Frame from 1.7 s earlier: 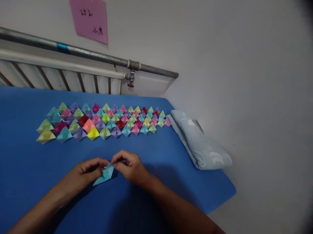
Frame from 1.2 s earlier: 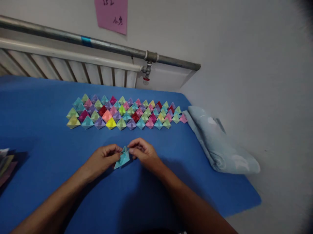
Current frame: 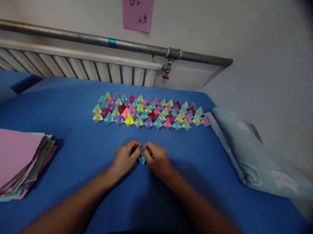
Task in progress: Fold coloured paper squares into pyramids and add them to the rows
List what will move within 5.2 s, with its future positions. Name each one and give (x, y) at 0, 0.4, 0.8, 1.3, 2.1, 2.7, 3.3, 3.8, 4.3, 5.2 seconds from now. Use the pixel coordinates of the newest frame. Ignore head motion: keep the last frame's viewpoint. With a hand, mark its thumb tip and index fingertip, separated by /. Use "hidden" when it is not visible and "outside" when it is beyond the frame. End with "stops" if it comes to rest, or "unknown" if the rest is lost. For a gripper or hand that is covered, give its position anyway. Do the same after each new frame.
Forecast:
light blue folded paper pyramid: (142, 155) (142, 155) (142, 156) (142, 156) (141, 155) (135, 148) (132, 145) (134, 152) stops
left hand: (141, 147)/(142, 150) (140, 147)/(142, 148) (142, 147)/(142, 150) (139, 148)/(141, 150) (140, 146)/(142, 149) (132, 146)/(135, 145) (129, 137)/(132, 132) (131, 146)/(134, 146) (128, 140)/(131, 142) (129, 147)/(129, 146)
right hand: (145, 148)/(143, 153) (144, 148)/(142, 153) (144, 147)/(144, 152) (144, 147)/(144, 153) (145, 147)/(144, 152) (150, 148)/(148, 150) (137, 154)/(135, 149) (141, 155)/(137, 152) (132, 151)/(133, 152) (142, 154)/(139, 150)

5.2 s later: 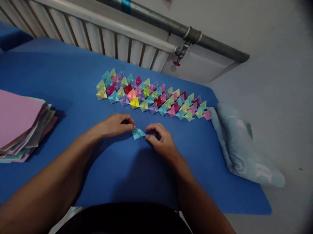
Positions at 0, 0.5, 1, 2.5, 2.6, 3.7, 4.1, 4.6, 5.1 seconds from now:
light blue folded paper pyramid: (138, 134) (136, 135) (137, 136) (137, 138) (137, 135) (136, 140) (136, 139) (138, 141) (139, 140)
left hand: (135, 127)/(134, 127) (134, 132)/(134, 126) (134, 133)/(132, 135) (134, 132)/(131, 134) (134, 131)/(132, 133) (133, 132)/(137, 134) (134, 135)/(137, 135) (134, 137)/(135, 139) (135, 137)/(135, 139)
right hand: (148, 135)/(145, 131) (143, 142)/(138, 135) (143, 136)/(139, 136) (140, 132)/(140, 134) (140, 131)/(140, 134) (148, 138)/(139, 139) (141, 142)/(140, 141) (143, 138)/(142, 140) (142, 136)/(142, 138)

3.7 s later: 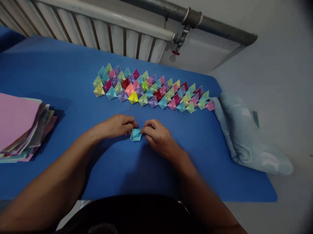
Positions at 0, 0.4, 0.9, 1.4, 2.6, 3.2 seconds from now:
light blue folded paper pyramid: (136, 135) (137, 134) (139, 136) (140, 135) (140, 135) (143, 134)
left hand: (133, 127)/(137, 130) (134, 130)/(137, 130) (134, 132)/(135, 135) (135, 132)/(135, 134) (136, 132)/(133, 135) (132, 123)/(128, 127)
right hand: (148, 132)/(139, 133) (141, 137)/(141, 136) (144, 133)/(142, 135) (143, 131)/(142, 132) (143, 133)/(143, 135) (155, 133)/(153, 134)

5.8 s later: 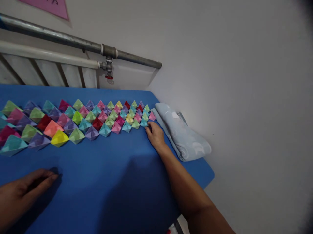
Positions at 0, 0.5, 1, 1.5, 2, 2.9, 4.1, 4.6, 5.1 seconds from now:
light blue folded paper pyramid: (144, 123) (144, 123) (143, 126) (142, 126) hidden hidden (138, 128) stops
right hand: (146, 127)/(145, 124) (147, 126)/(147, 126) (141, 137)/(142, 139) (139, 127)/(136, 123) (139, 127)/(136, 125) (139, 127)/(136, 125) (123, 172)/(126, 164) unknown

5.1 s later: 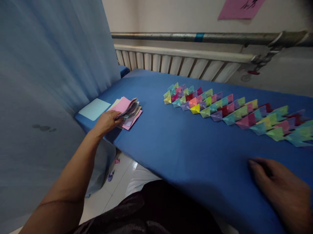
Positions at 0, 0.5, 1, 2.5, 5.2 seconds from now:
pale yellow paper square: hidden hidden hidden (128, 115) (121, 116)
left hand: (123, 120)/(122, 118) (117, 112)/(114, 117) unknown
right hand: (250, 163)/(250, 163) (249, 163)/(249, 162) (249, 163)/(250, 162) (251, 162)/(249, 162) (133, 122)/(129, 123)

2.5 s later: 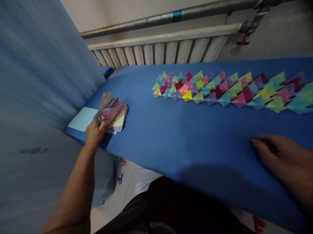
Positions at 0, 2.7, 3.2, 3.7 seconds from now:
stack of coloured paper squares: (111, 112) hidden (89, 114) (89, 113)
pale yellow paper square: (119, 118) (113, 121) (159, 115) (160, 116)
right hand: (254, 143)/(251, 142) (125, 125)/(121, 127) (162, 126)/(155, 127) (116, 135)/(113, 130)

